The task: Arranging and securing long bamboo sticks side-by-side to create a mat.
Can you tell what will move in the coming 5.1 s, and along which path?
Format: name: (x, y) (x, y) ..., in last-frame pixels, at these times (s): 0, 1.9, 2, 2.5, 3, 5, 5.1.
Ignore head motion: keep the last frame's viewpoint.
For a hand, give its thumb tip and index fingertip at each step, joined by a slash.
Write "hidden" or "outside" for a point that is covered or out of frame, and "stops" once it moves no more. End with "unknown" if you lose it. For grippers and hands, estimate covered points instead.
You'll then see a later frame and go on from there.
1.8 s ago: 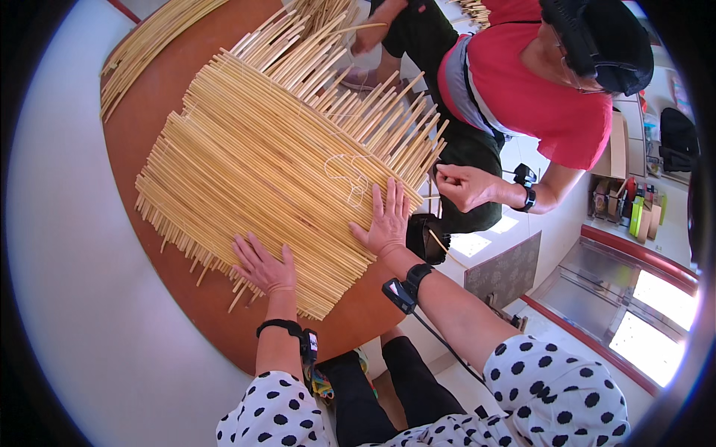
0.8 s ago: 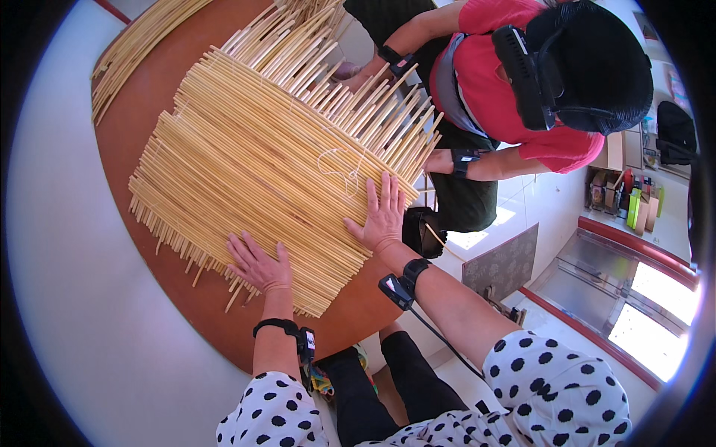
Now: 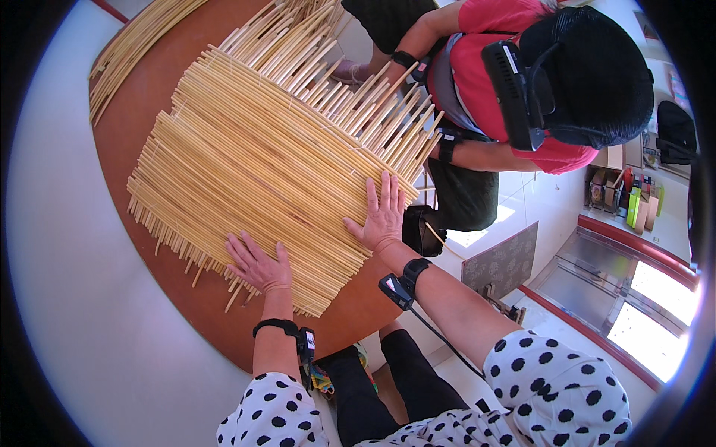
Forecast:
bamboo stick mat: (267, 168) (281, 173) (282, 174) (286, 177) (283, 178) hidden (280, 176)
right hand: (345, 219)/(371, 177) (372, 227)/(404, 199) (373, 229)/(404, 201) (376, 226)/(408, 198) (377, 224)/(409, 194) unknown

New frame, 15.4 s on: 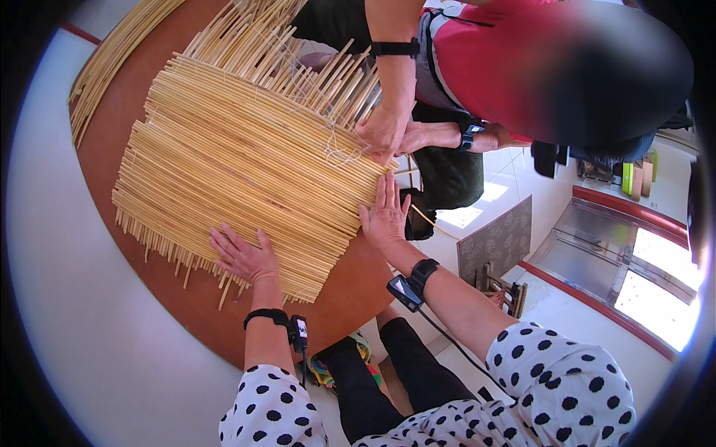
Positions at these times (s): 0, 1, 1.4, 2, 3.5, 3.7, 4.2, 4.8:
bamboo stick mat: (253, 164) (249, 166) (242, 169) (241, 183) (232, 183) (237, 178) (240, 180) (244, 169)
left hand: (257, 230)/(221, 223) (256, 230)/(219, 225) (258, 233)/(219, 227) (261, 237)/(221, 231) (129, 204)/(106, 197) stops
right hand: (361, 207)/(384, 177) (360, 209)/(383, 177) (362, 211)/(385, 178) (308, 257)/(308, 221) (274, 249)/(282, 213) stops

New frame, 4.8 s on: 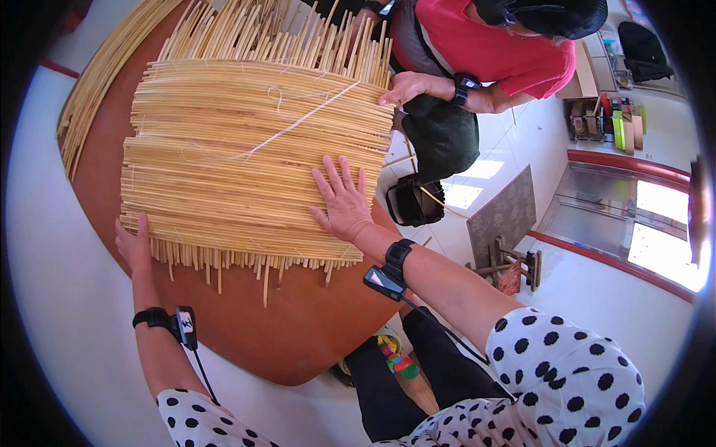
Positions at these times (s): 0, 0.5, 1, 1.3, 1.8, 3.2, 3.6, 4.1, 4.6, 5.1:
bamboo stick mat: (257, 151) (254, 149) (255, 150) (255, 151) hidden (256, 168) (256, 172) (259, 167) (257, 161) (261, 161)

